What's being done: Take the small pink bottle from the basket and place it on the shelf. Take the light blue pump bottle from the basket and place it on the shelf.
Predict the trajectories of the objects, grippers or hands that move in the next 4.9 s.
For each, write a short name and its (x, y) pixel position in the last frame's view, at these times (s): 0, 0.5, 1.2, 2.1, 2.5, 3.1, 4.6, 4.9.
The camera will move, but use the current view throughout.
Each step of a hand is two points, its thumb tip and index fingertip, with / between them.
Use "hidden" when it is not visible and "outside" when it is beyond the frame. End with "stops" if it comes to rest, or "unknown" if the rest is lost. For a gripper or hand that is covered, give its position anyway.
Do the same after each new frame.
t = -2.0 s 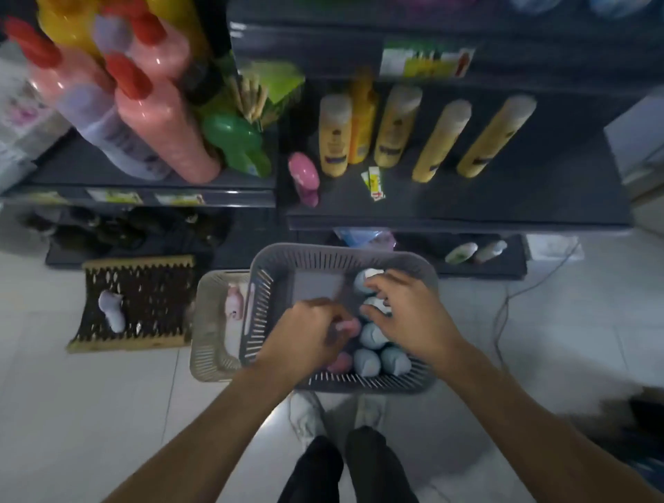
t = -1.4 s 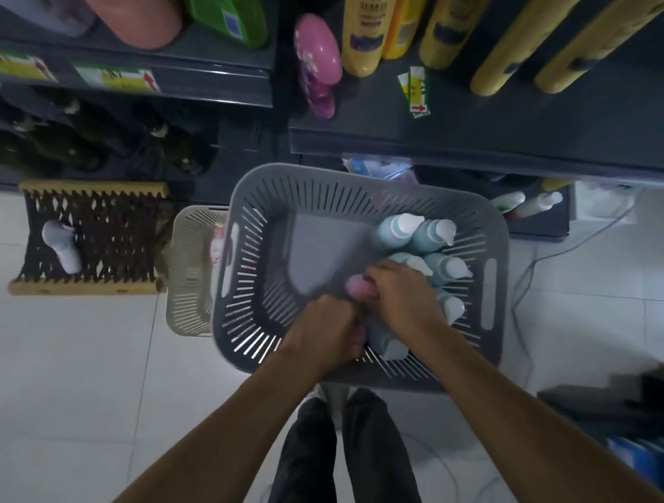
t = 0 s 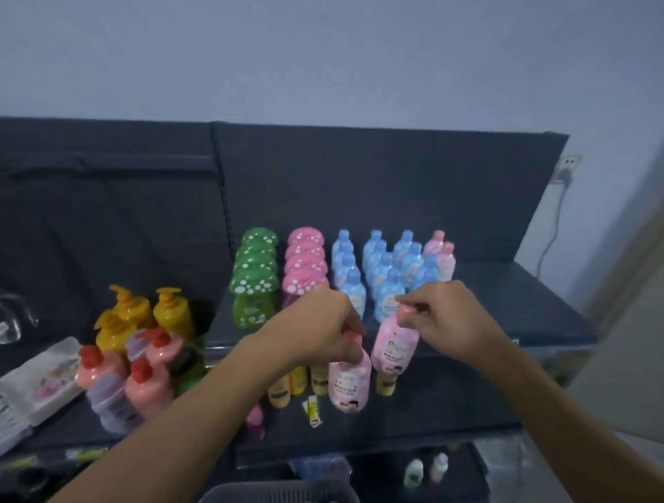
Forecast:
small pink bottle: (350, 379) (475, 302) (479, 297) (468, 299) stops
small pink bottle: (394, 341) (491, 276) (472, 272) (463, 271) (459, 277) stops
light blue pump bottle: outside outside outside outside outside outside (312, 464) (334, 413)
light blue pump bottle: outside outside outside outside outside outside (280, 502) (270, 434)
left hand: (358, 349)/(358, 337) (478, 275)/(471, 279) (487, 272)/(479, 275) (488, 262)/(471, 265) (426, 251)/(416, 249) (286, 386)/(287, 379) (280, 487)/(290, 467) (282, 405)/(289, 388)
right hand: (405, 316)/(407, 312) (496, 261)/(501, 252) (475, 260)/(481, 255) (474, 248)/(476, 243) (453, 251)/(456, 249) (330, 386)/(335, 366) (321, 453)/(314, 434) (342, 384)/(340, 373)

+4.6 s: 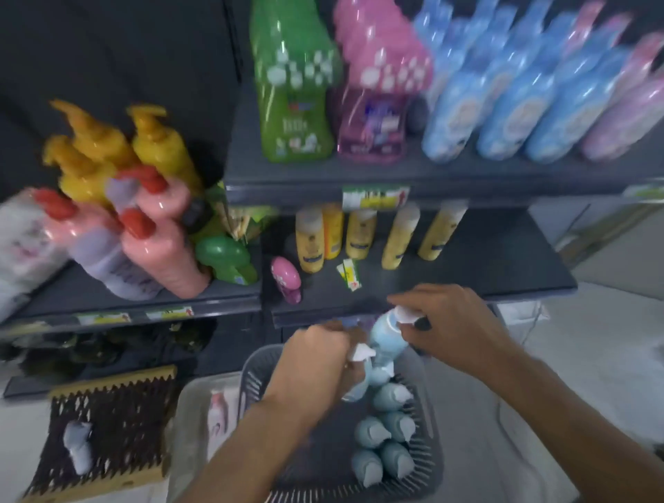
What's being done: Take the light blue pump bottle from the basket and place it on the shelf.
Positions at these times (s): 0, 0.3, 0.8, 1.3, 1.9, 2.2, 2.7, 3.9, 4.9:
light blue pump bottle: (389, 333) (514, 279) outside outside outside outside outside (628, 15) (628, 15)
light blue pump bottle: (358, 375) (391, 316) outside outside outside outside outside (659, 30) (659, 30)
left hand: (357, 360)/(363, 337) (399, 265)/(401, 239) outside outside outside outside outside outside (382, 406)/(378, 389)
right hand: (406, 323)/(392, 301) (512, 230)/(498, 212) outside outside outside outside outside outside (388, 365)/(382, 349)

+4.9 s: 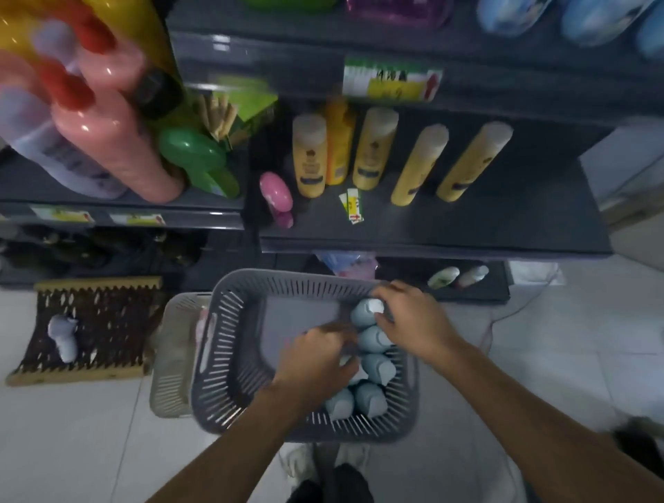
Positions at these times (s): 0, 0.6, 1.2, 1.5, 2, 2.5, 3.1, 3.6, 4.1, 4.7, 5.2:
light blue pump bottle: (366, 312) (360, 315) (497, 222) outside hidden outside outside outside outside stops
light blue pump bottle: (354, 370) (358, 365) (416, 277) outside outside outside outside outside outside stops
left hand: (360, 353)/(360, 335) (357, 369)/(355, 352) (446, 238)/(432, 226) unknown
right hand: (375, 311)/(372, 293) (378, 320)/(372, 303) (523, 170)/(523, 154) unknown

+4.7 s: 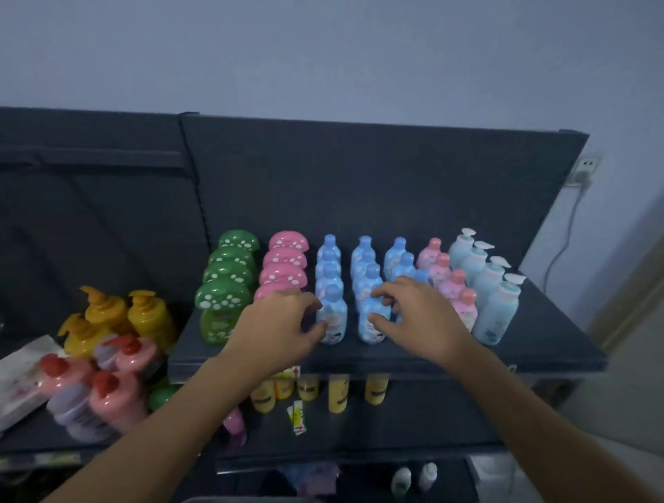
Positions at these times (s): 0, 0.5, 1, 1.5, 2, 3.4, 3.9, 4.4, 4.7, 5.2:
light blue pump bottle: outside outside outside outside outside (609, 293) (570, 268) (520, 250) (509, 252) (495, 232)
light blue pump bottle: outside outside outside outside outside (605, 303) (582, 274) (530, 255) (516, 258) (512, 262)
left hand: (327, 321)/(320, 309) (214, 480)/(218, 463) outside outside outside (549, 284)/(576, 288) (541, 250)/(565, 260) (499, 235)/(512, 241) (491, 233)/(502, 241) (488, 236)/(503, 244)
right hand: (368, 313)/(371, 294) (269, 472)/(274, 441) outside outside (302, 491)/(307, 488) (609, 263)/(596, 257) (573, 245)/(562, 241) (519, 237)/(512, 230) (506, 237)/(500, 229) (495, 229)/(491, 226)

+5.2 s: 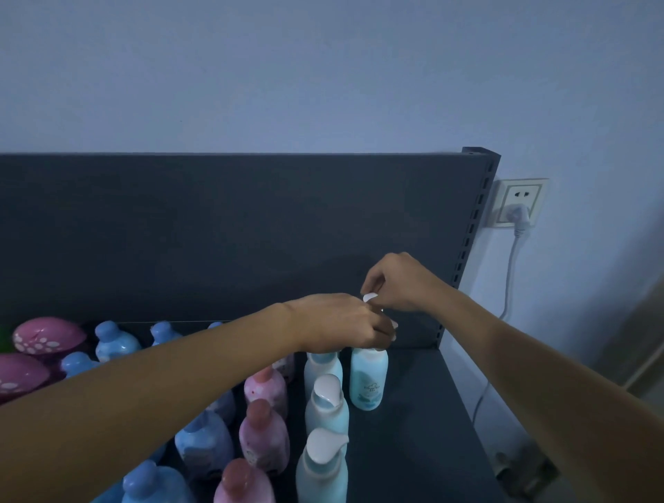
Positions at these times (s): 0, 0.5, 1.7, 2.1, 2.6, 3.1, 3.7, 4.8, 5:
light blue pump bottle: (368, 374) (365, 358) stops
left hand: (346, 321)/(369, 336) (315, 314)/(344, 315) outside outside outside outside outside outside outside
right hand: (371, 302)/(366, 297) (359, 294)/(364, 288) outside outside outside outside outside outside (483, 502)/(450, 474)

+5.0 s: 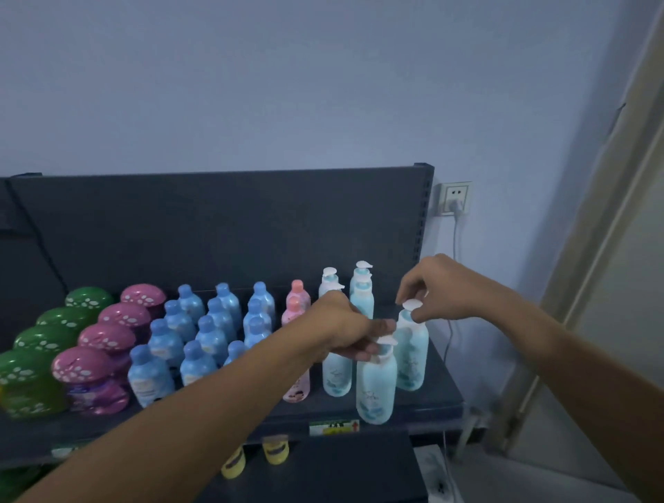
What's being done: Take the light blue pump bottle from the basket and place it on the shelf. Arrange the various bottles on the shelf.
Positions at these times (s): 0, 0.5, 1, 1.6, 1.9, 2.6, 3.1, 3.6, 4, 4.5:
light blue pump bottle: (410, 349) (392, 310) (374, 306) (374, 305) (366, 310) stops
light blue pump bottle: (377, 384) (388, 362) (377, 353) (374, 350) (373, 350) (373, 350) (373, 350) (373, 350) (373, 350) hidden
left hand: (395, 324)/(375, 336) (392, 322)/(388, 325) (379, 317)/(375, 318) (368, 298)/(360, 310) (305, 278)/(298, 294) (45, 350)/(62, 342) (3, 377)/(22, 340) (2, 380)/(18, 347) outside/(15, 347) (35, 342)/(61, 317)
right hand: (415, 314)/(401, 306) (400, 300)/(386, 293) (375, 304)/(366, 297) (372, 299)/(362, 289) (348, 289)/(344, 283) (131, 352)/(145, 324) (47, 363)/(71, 329) (63, 373)/(65, 339) (61, 374)/(62, 341) (96, 334)/(96, 316)

